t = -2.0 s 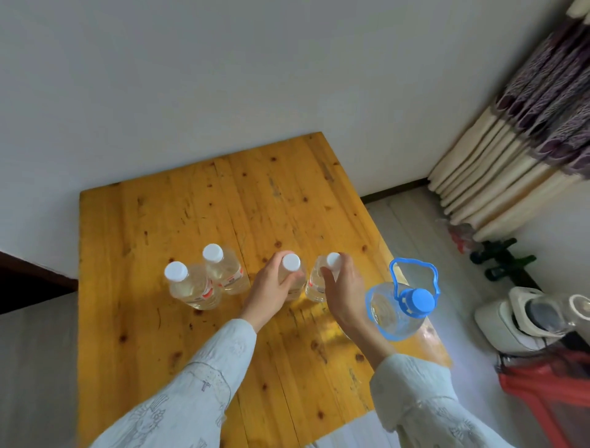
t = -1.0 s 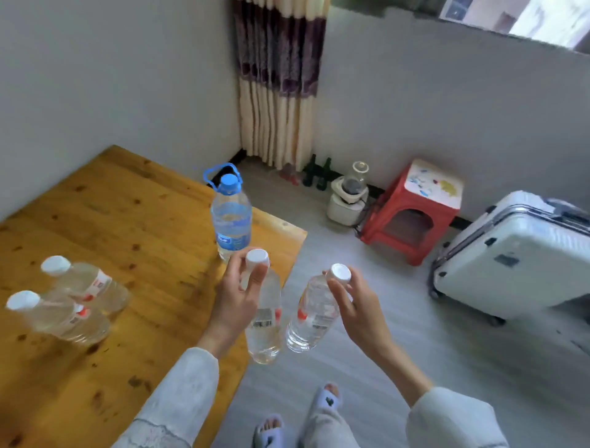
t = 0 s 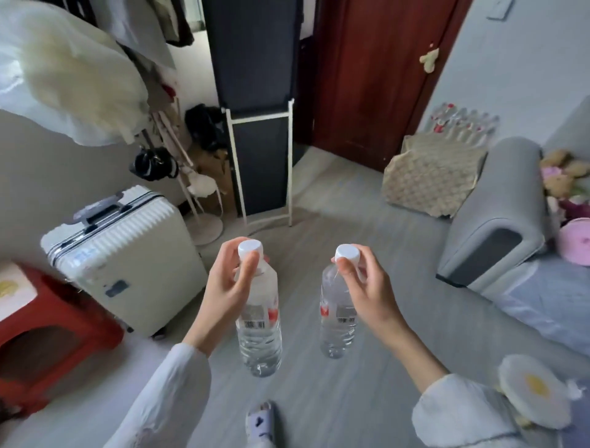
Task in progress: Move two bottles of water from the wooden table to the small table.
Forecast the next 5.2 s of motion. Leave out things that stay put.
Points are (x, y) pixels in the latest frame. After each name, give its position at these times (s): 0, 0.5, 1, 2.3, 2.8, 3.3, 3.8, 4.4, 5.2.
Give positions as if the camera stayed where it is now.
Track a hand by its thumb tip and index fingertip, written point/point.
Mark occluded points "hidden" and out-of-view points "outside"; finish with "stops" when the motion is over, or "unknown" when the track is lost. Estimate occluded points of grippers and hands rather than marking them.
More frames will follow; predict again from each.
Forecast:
small white-capped water bottle: (258, 314) (361, 117) (422, 81) (460, 60) (458, 82) (456, 91) (456, 86) (451, 73) hidden
small white-capped water bottle: (339, 307) (390, 144) (443, 99) (467, 71) (463, 89) (460, 95) (462, 89) (457, 73) hidden
left hand: (258, 251)/(261, 245) (362, 129)/(363, 132) (417, 94)/(416, 97) (453, 80)/(451, 79) (443, 102)/(446, 101) (442, 110)/(445, 109) (445, 106)/(441, 104) (403, 88)/(400, 91) (384, 121)/(381, 115)
right hand: (338, 259)/(338, 252) (401, 144)/(400, 148) (447, 102)/(444, 108) (460, 85)/(464, 87) (456, 105)/(457, 105) (454, 110)/(454, 111) (454, 104)/(457, 104) (409, 86)/(405, 89) (370, 104)/(369, 107)

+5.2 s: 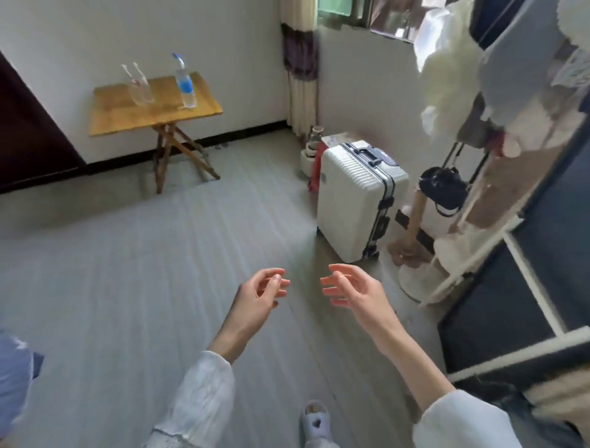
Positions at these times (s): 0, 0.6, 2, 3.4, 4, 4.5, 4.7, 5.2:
small white-capped water bottle: (135, 88) (135, 88) (135, 88) (128, 84) (120, 67) (139, 67) (150, 69) (175, 103)
small white-capped water bottle: (145, 86) (145, 86) (145, 86) (139, 84) (134, 68) (152, 73) (159, 75) (165, 114)
left hand: (277, 275)/(288, 272) (206, 165)/(212, 160) (139, 71)/(142, 69) (121, 67)/(121, 68) (112, 44)/(114, 47) (132, 36)/(136, 42) (139, 31)/(149, 43) (161, 51)/(173, 64)
right hand: (333, 273)/(326, 269) (247, 149)/(242, 152) (158, 59)/(155, 61) (130, 70)/(133, 71) (125, 47)/(131, 54) (147, 47)/(145, 47) (152, 44)/(152, 45) (154, 68)/(160, 74)

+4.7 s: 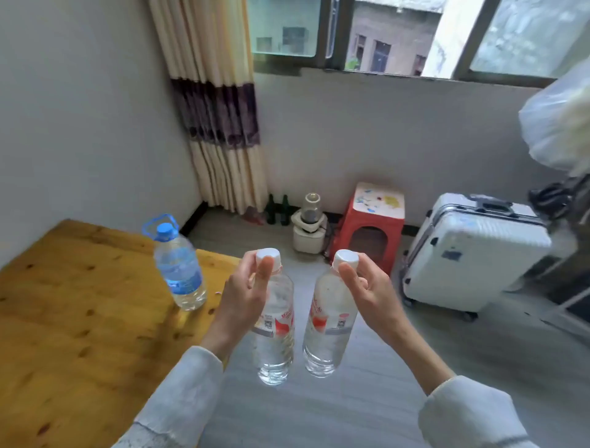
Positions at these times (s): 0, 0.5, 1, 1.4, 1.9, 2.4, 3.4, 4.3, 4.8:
small white-capped water bottle: (273, 321) outside outside outside outside outside hidden hidden hidden
small white-capped water bottle: (330, 317) outside outside outside outside hidden hidden hidden hidden
left hand: (274, 255)/(278, 262) outside outside outside outside outside outside outside outside
right hand: (336, 264)/(331, 267) outside outside outside outside unknown

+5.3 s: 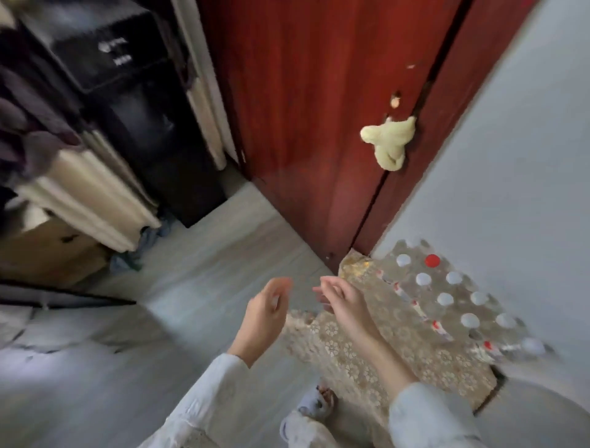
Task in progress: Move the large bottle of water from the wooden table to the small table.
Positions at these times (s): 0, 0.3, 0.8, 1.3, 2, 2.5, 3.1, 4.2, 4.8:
left hand: (288, 288)/(293, 281) outside unknown
right hand: (322, 284)/(318, 281) (51, 386)/(37, 393) unknown

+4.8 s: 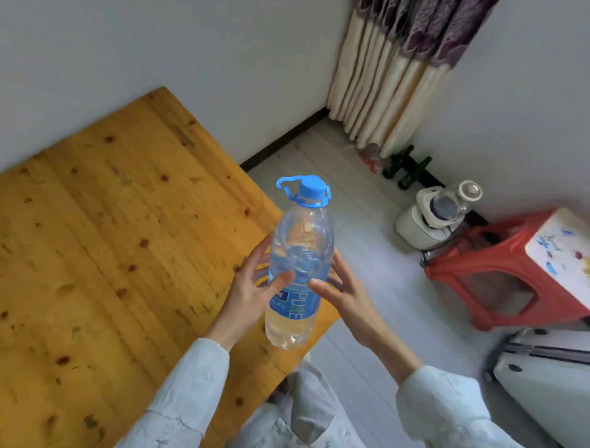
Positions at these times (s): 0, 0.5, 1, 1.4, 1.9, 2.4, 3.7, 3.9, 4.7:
large water bottle with blue cap and handle: (300, 270) outside hidden hidden hidden hidden hidden hidden hidden
left hand: (293, 274)/(276, 233) outside/(552, 441) unknown
right hand: (306, 279)/(316, 239) outside unknown

